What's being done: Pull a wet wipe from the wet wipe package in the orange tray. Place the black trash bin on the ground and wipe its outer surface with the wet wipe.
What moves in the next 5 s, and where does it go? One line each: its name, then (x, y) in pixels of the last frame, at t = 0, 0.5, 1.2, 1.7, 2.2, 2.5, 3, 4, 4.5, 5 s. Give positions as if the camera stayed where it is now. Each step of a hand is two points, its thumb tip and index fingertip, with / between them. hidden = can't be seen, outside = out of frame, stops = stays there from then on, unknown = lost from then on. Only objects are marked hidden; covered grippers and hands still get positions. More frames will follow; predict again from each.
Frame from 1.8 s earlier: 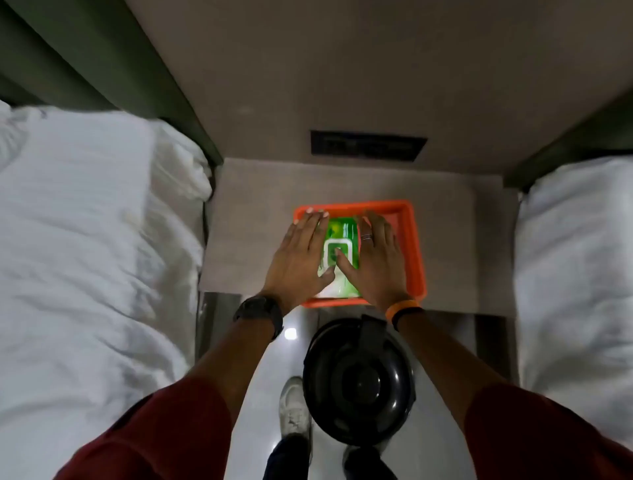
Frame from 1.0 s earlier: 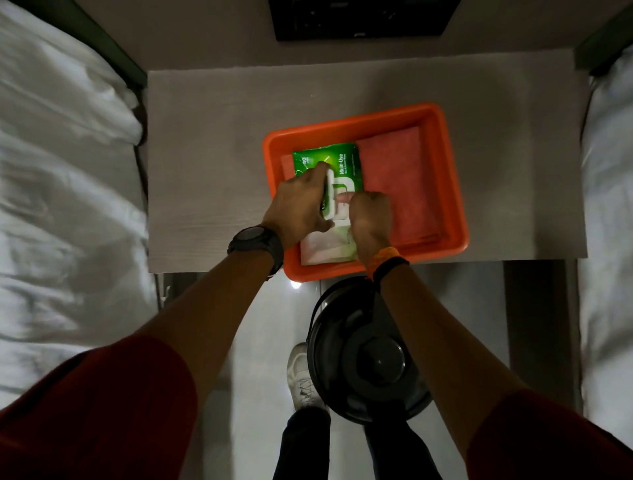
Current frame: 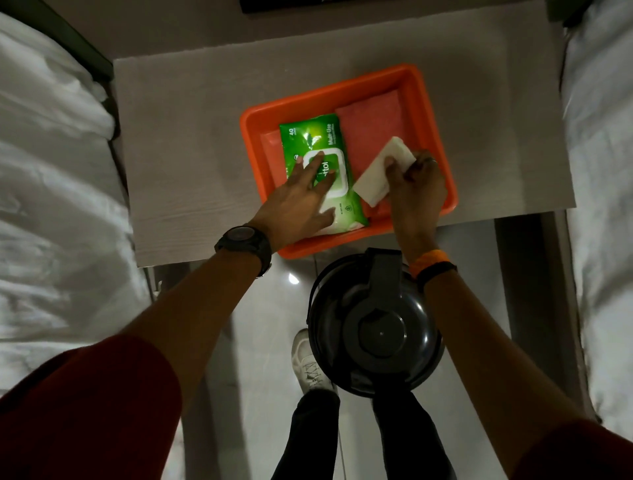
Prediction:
white wet wipe: (383, 172) (423, 243) (483, 322) (428, 347) (403, 333) (431, 324) (410, 358) (416, 334) (429, 332) (441, 330)
black pedal trash bin: (375, 324) (375, 324) (366, 329) (395, 345) (383, 345) (384, 343) (371, 360) (371, 356) (380, 343) (380, 349)
left hand: (329, 212)/(329, 167) (351, 227)/(355, 190) (442, 354)/(434, 333) (399, 368)/(401, 351) (388, 364)/(383, 345) (387, 359)/(382, 342) (395, 347)/(387, 334) (403, 330)/(386, 315) (439, 358)/(440, 347) (426, 321)/(403, 329)
right hand: (391, 160)/(398, 159) (430, 241)/(430, 242) (476, 318)/(483, 321) (426, 365)/(427, 329) (406, 350)/(396, 323) (415, 352)/(419, 322) (402, 384)/(403, 347) (415, 368)/(412, 334) (446, 331)/(433, 318) (440, 343)/(440, 328)

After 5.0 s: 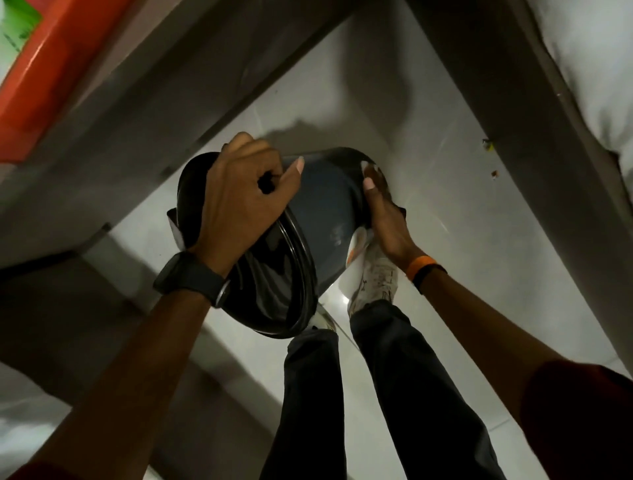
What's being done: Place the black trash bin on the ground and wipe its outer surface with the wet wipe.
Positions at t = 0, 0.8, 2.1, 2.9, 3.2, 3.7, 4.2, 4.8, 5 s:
white wet wipe: (365, 168) (314, 211) (315, 209) (347, 173) (380, 165) (378, 182) (331, 216) (394, 180) (391, 174)
black pedal trash bin: (287, 235) (298, 219) (298, 242) (296, 242) (290, 232) (296, 226) (297, 227) (302, 224) (276, 195)
left hand: (292, 156)/(268, 188) (277, 84)/(250, 150) (261, 131)/(249, 181) (317, 175)/(297, 201) (289, 161)/(265, 188) (243, 132)/(247, 160) (303, 107)/(271, 161) (371, 133)/(341, 161) (386, 223)/(373, 237)
right hand: (366, 184)/(369, 168) (303, 288)/(312, 220) (325, 233)/(329, 192) (338, 219)/(336, 182) (380, 180)/(388, 166) (368, 203)/(386, 175) (321, 272)/(328, 217) (395, 191)/(393, 183) (376, 231)/(370, 231)

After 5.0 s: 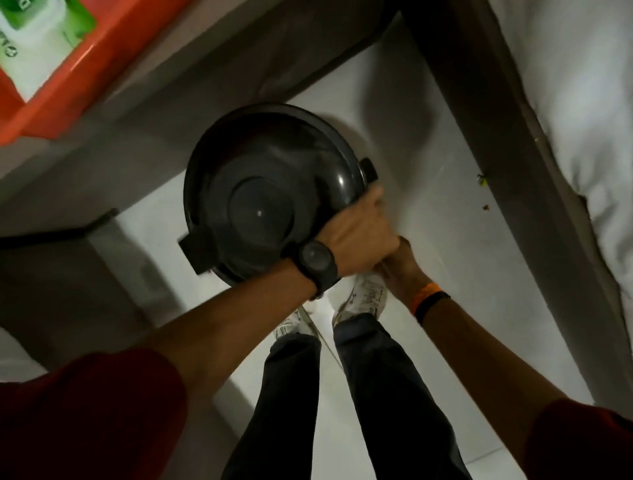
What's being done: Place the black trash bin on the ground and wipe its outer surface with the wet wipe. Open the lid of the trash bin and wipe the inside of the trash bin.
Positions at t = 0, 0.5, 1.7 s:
white wet wipe: (385, 195) (378, 180) (370, 251)
black pedal trash bin: (277, 200) (277, 204) (267, 210)
left hand: (373, 237)/(360, 248) (340, 270)/(362, 271) (108, 252)/(114, 227)
right hand: (366, 246)/(360, 245) (381, 173)/(374, 157) (360, 241)/(362, 233)

